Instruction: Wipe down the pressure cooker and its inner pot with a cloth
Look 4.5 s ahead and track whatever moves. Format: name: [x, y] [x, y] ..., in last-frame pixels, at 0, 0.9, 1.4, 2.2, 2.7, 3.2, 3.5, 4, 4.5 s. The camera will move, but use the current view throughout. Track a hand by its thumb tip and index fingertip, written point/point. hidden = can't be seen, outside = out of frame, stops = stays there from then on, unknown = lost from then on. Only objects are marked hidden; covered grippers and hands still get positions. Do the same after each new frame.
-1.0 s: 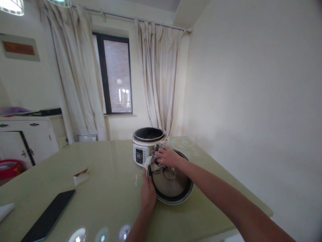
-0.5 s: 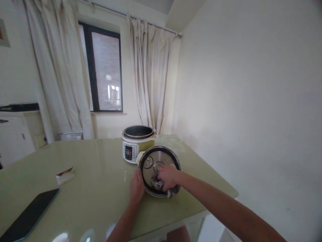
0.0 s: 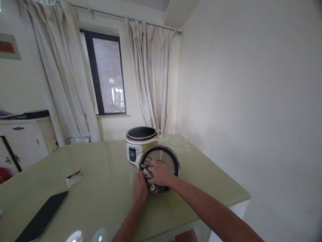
grey patterned cloth: [150, 176] [161, 156] [157, 178] [164, 180] [167, 163] [150, 163] [147, 173] [172, 174] [163, 164]
right hand: [148, 184]/[149, 175] [163, 160]/[162, 154] [154, 182]/[155, 173] [178, 169]/[174, 169] [179, 169]/[174, 170] [180, 168]/[174, 169] [181, 169]/[175, 171] [184, 167]/[179, 172] [186, 168]/[182, 173]

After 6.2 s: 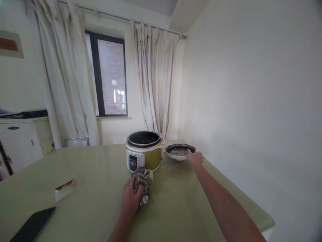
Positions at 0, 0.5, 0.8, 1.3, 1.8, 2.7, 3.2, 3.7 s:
grey patterned cloth: [143, 182] [144, 182] [144, 183] [144, 181] [138, 182] [138, 181] [130, 178] [173, 197]
gold inner pot with black lining: [144, 139] [143, 138] [143, 138] [155, 128] [178, 194] [174, 204] [170, 198] [167, 202]
left hand: [139, 183]/[136, 175] [138, 183]/[136, 176] [139, 183]/[137, 176] [139, 183]/[136, 175] [136, 182]/[132, 176] [136, 182]/[133, 176] [126, 172]/[127, 170] [174, 192]/[173, 186]
right hand: [188, 147]/[199, 147] [136, 147]/[142, 145] [138, 141]/[142, 139] [162, 111]/[165, 115] [181, 200]/[187, 197] [176, 220]/[180, 214] [174, 222]/[178, 217] [172, 206]/[172, 179]

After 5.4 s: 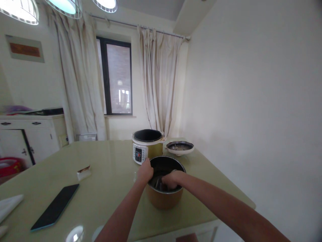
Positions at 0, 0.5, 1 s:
grey patterned cloth: [162, 184] [167, 171] [165, 167]
right hand: [164, 191]/[166, 190] [164, 179]/[162, 181] [162, 186]/[154, 190]

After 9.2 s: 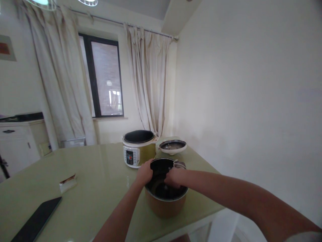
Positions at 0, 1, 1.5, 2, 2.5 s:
grey patterned cloth: [177, 168] [176, 169] [185, 177] [185, 182] hidden
gold inner pot with black lining: [166, 188] [168, 190] [164, 186] [162, 187] [163, 180]
left hand: [148, 169]/[153, 160] [149, 170]/[155, 160] [148, 167]/[150, 163] [142, 176]/[147, 168] [171, 177]/[168, 179]
right hand: [171, 182]/[171, 182] [177, 171]/[170, 165] [180, 175]/[174, 167] [178, 178]/[176, 172] unknown

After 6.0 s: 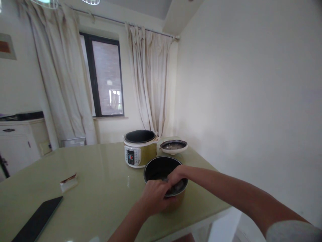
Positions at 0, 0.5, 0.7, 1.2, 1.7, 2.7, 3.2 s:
grey patterned cloth: [174, 188] [172, 183] [171, 182] [170, 183] [159, 183] [162, 173] [169, 161]
left hand: [175, 198]/[167, 193] [174, 191]/[166, 165] [175, 189]/[167, 164] [172, 196]/[166, 162] [146, 167]/[148, 160] stops

